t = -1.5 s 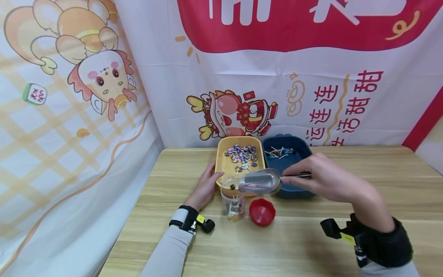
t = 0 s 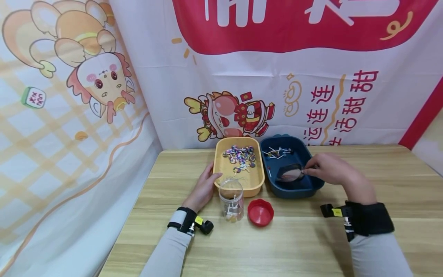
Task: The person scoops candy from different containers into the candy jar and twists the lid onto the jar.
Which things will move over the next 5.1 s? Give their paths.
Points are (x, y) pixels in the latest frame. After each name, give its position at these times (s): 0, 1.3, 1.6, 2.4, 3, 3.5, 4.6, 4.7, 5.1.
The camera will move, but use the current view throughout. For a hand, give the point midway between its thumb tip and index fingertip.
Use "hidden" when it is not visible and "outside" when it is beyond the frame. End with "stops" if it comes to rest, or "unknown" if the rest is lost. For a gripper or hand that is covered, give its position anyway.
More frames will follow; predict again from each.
metal scoop: (293, 174) (278, 161) (279, 160) (277, 159) (277, 157) (278, 149) (265, 167) (263, 173) (265, 183)
red lollipop: hidden hidden hidden hidden (266, 151) (265, 143) (269, 171) (265, 179) (261, 186)
right hand: (300, 173) (287, 173) (287, 171) (286, 168) (285, 168) (286, 159) (279, 170) (276, 175) (276, 182)

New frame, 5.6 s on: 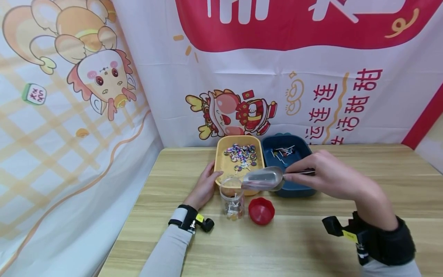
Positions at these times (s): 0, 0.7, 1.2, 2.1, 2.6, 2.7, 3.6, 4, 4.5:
metal scoop: (269, 179) (301, 154) (310, 164) (285, 161) (286, 160) (287, 159) (279, 155) stops
right hand: (280, 179) (310, 158) (315, 167) (291, 166) (294, 165) (294, 164) (285, 168) stops

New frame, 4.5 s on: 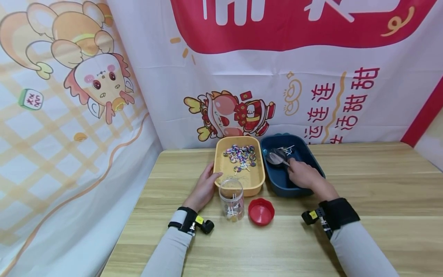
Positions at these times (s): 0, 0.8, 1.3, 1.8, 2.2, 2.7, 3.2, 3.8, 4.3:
metal scoop: (278, 157) (278, 157) (278, 149) (278, 150) (263, 174) (263, 181) (267, 177) (300, 144) (294, 149)
blue lollipop: hidden (268, 152) (269, 147) (280, 155) (266, 179) (243, 184) hidden hidden hidden
right hand: (284, 168) (286, 171) (288, 163) (290, 159) (276, 175) (274, 181) (280, 177) (312, 150) (302, 155)

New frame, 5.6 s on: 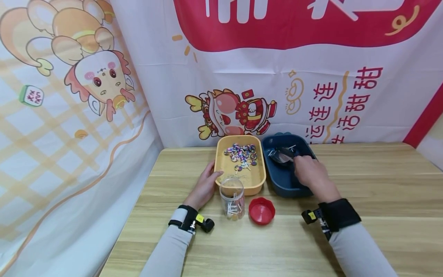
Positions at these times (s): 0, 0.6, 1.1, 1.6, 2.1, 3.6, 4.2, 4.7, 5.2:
metal scoop: (283, 157) (279, 156) (279, 157) (281, 144) (278, 143) (265, 179) (302, 163) (301, 162) (287, 159)
blue lollipop: hidden hidden (270, 155) (273, 140) (278, 148) hidden hidden hidden hidden
right hand: (292, 166) (285, 168) (285, 170) (289, 157) (288, 152) (279, 179) (311, 165) (308, 166) (295, 165)

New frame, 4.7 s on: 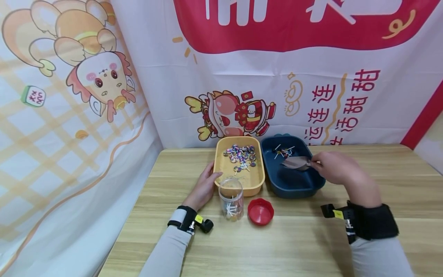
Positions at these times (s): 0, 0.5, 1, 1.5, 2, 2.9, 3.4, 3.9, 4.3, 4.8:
metal scoop: (299, 163) (285, 160) (283, 157) (278, 156) (278, 157) (277, 153) (272, 169) (260, 182) (265, 180) (302, 154)
dark lollipop: hidden hidden hidden (267, 152) (274, 159) (277, 158) (273, 174) (251, 183) hidden hidden
right hand: (307, 167) (294, 166) (290, 168) (284, 171) (285, 171) (289, 160) (286, 171) (272, 182) (279, 178) (317, 155)

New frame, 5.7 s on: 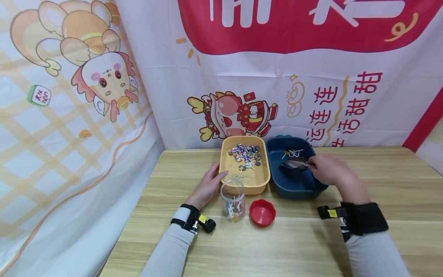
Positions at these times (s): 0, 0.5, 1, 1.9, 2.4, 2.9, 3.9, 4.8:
metal scoop: (296, 165) (292, 160) (289, 158) (282, 156) (282, 155) (283, 150) (268, 146) (264, 176)
yellow lollipop: hidden hidden (280, 154) (271, 152) (271, 149) (272, 145) (272, 154) (261, 182)
right hand: (304, 168) (298, 168) (295, 168) (288, 168) (289, 163) (290, 160) (281, 154) (279, 175)

